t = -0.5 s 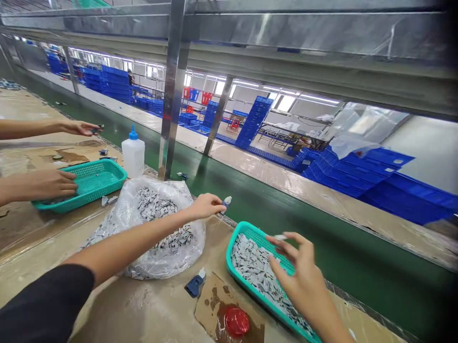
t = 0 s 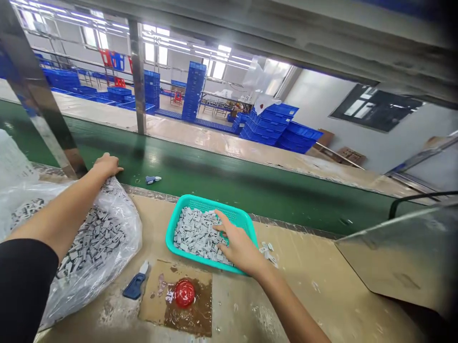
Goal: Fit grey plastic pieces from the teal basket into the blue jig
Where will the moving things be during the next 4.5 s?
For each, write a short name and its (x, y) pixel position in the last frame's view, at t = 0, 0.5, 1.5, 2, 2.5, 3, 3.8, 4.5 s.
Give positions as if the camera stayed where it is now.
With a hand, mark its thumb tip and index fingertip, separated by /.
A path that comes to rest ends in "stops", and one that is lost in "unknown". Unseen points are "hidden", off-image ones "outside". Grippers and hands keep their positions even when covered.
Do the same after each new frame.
blue jig with grey tip: (133, 206) (133, 166) outside outside (145, 342) (134, 339) (172, 339) outside
small grey plastic piece: hidden hidden outside (207, 326) (206, 306) (206, 302) (208, 314) (217, 324)
flat light grey plastic tab: (211, 212) (223, 208) outside (232, 298) (227, 287) (223, 289) (231, 296) (233, 297)
left hand: (126, 156)/(128, 161) (135, 162)/(140, 152) outside outside/(168, 322) (151, 301)/(161, 283) (157, 310)/(168, 305) outside/(186, 320) outside/(184, 310)
right hand: (223, 243)/(215, 211) (227, 236)/(226, 207) outside (218, 328)/(227, 301) (214, 305)/(228, 281) (214, 310)/(223, 289) (218, 313)/(230, 296) (223, 325)/(238, 294)

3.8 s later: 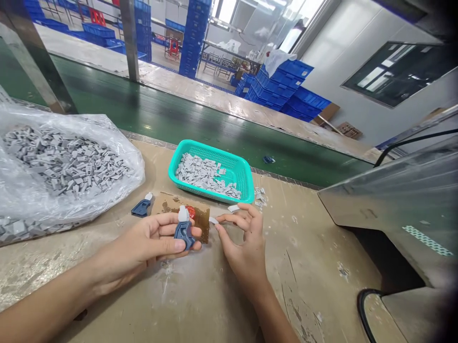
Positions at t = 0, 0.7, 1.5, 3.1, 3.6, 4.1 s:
blue jig with grey tip: (184, 232) (182, 240) (187, 257) (249, 267) (182, 142) (175, 120)
small grey plastic piece: (213, 220) (220, 226) (207, 254) hidden hidden hidden
flat light grey plastic tab: (233, 208) (235, 209) (237, 223) hidden (248, 170) hidden
left hand: (191, 239)/(196, 218) (186, 258)/(192, 216) (202, 271)/(201, 247) (257, 260)/(248, 238) (187, 147)/(199, 148) (178, 113)/(182, 121)
right hand: (221, 220)/(233, 207) (225, 228)/(241, 205) (213, 258)/(240, 221) unknown

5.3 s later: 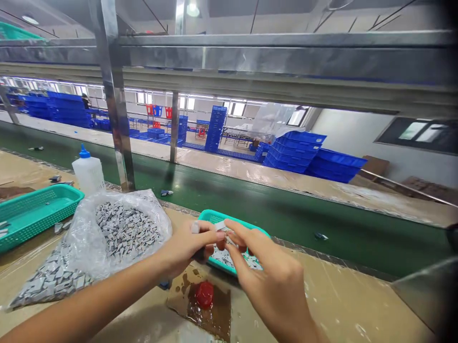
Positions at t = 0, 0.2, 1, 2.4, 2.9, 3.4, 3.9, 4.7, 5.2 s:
blue jig with grey tip: (198, 229) (196, 247) (174, 286) (191, 323) (184, 341) (189, 326) (173, 241) (177, 196) (177, 196)
blue jig with grey tip: (321, 236) (321, 236) (321, 236) (321, 236) (321, 236) (321, 236) (321, 236) (237, 320) outside
small grey plastic piece: hidden hidden (227, 314) (223, 323) (198, 342) hidden hidden hidden hidden
flat light grey plastic tab: (220, 226) (216, 228) (244, 271) (257, 261) (227, 266) (211, 323) (286, 230) (281, 233) outside
left hand: (228, 233)/(219, 249) (232, 257)/(225, 267) (181, 302)/(190, 272) (195, 335)/(201, 311) outside/(202, 341) (199, 334)/(201, 304) (177, 237)/(183, 236) (223, 203)/(219, 202) outside
right hand: (233, 240)/(221, 224) (233, 262)/(224, 228) (235, 319)/(247, 270) (230, 321)/(261, 263) (203, 337)/(232, 264) outside/(220, 323) (246, 273)/(282, 236) (264, 265)/(287, 234) outside

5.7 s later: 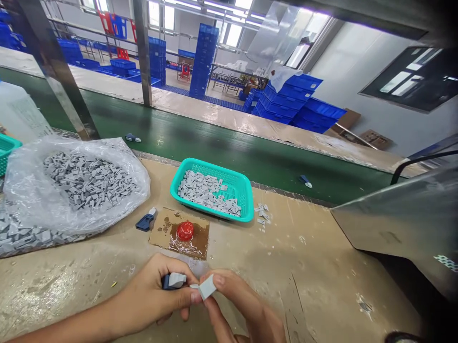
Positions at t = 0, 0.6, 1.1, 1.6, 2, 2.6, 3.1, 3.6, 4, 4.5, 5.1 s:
blue jig with grey tip: (172, 281) (163, 247) (174, 240) (174, 254) (172, 267) (177, 256) (147, 170) (167, 145) stops
blue jig with grey tip: (306, 181) (306, 181) (306, 181) (306, 181) (306, 181) (306, 181) (306, 181) (306, 181) (254, 139) (196, 235) (160, 217)
small grey plastic piece: (194, 287) (207, 238) (207, 238) (186, 252) (184, 263) (183, 268) hidden hidden hidden hidden hidden
small grey plastic piece: hidden hidden hidden hidden hidden hidden hidden hidden hidden (221, 246) (211, 241)
flat light grey plastic tab: (208, 287) (222, 225) (220, 226) (212, 230) (206, 237) (195, 270) (249, 188) (229, 186) (248, 191) (240, 231) (230, 233)
left hand: (208, 298)/(196, 305) (175, 252)/(189, 235) (176, 241)/(184, 232) (183, 265)/(173, 254) (183, 275)/(191, 264) (183, 250)/(189, 241) (148, 169)/(161, 166) (213, 155)/(217, 145) (242, 158)/(239, 154) (223, 248)/(217, 251) (174, 226)/(179, 206)
right hand: (216, 300)/(212, 283) (215, 238)/(223, 221) (215, 238)/(220, 222) (194, 253)/(217, 228) (192, 262)/(209, 232) (191, 277)/(196, 257) (242, 209)/(248, 186) (240, 205)/(228, 193) (248, 193)/(250, 188) (226, 248)/(243, 227) (216, 243)/(229, 228)

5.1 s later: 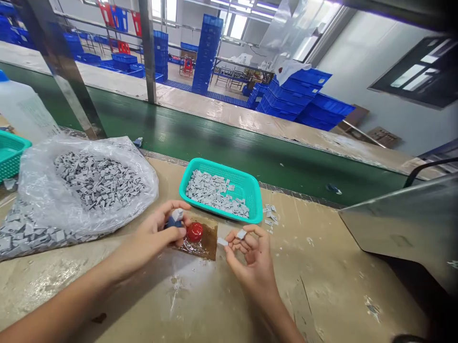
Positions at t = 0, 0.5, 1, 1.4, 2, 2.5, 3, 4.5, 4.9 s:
blue jig with grey tip: (175, 221) (179, 219) (174, 225) (178, 225) (187, 246) (179, 257) (178, 245) (171, 228) (186, 153)
small grey plastic piece: (222, 242) (215, 239) (215, 237) (215, 239) (207, 249) (196, 249) (185, 250) (163, 230) hidden
flat light grey plastic tab: (241, 234) (229, 228) (227, 227) (227, 227) (234, 226) (220, 230) (274, 222) (248, 244) (299, 250)
left hand: (187, 229)/(190, 209) (179, 230)/(190, 214) (180, 226)/(185, 215) (185, 231)/(189, 217) (198, 256)/(191, 247) (196, 265)/(203, 262) (190, 252)/(185, 237) (175, 233)/(175, 216) (191, 155)/(185, 156)
right hand: (227, 244)/(241, 229) (221, 241)/(229, 225) (222, 240)/(229, 224) (222, 242)/(229, 225) (213, 246)/(235, 224) (205, 258)/(217, 230) (284, 251)/(270, 223) (252, 278)/(251, 246) (275, 280)/(300, 253)

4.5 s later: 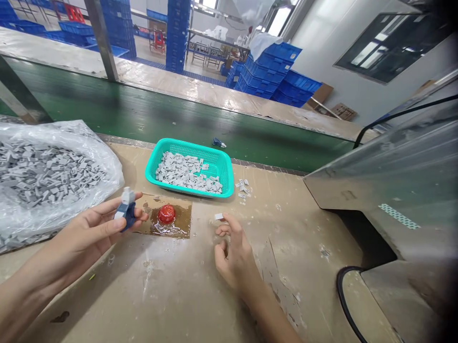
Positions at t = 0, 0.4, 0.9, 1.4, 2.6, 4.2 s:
blue jig with grey tip: (127, 210) (143, 129) (138, 121) (134, 114) stops
blue jig with grey tip: (219, 143) (219, 143) (219, 143) (187, 98) (110, 176) hidden
small grey plastic piece: hidden hidden hidden hidden (198, 175) (190, 218)
flat light grey plastic tab: (218, 216) (263, 214) (260, 179) (252, 169) (209, 170) (200, 212)
left hand: (133, 214)/(138, 198) (150, 131)/(146, 134) (179, 128)/(180, 123) (183, 123)/(186, 122) (154, 185)/(156, 181) unknown
right hand: (224, 247)/(219, 217) (243, 244)/(263, 216) (246, 201)/(262, 181) (252, 196)/(248, 171) (202, 175)/(207, 169) (198, 222)/(198, 212)

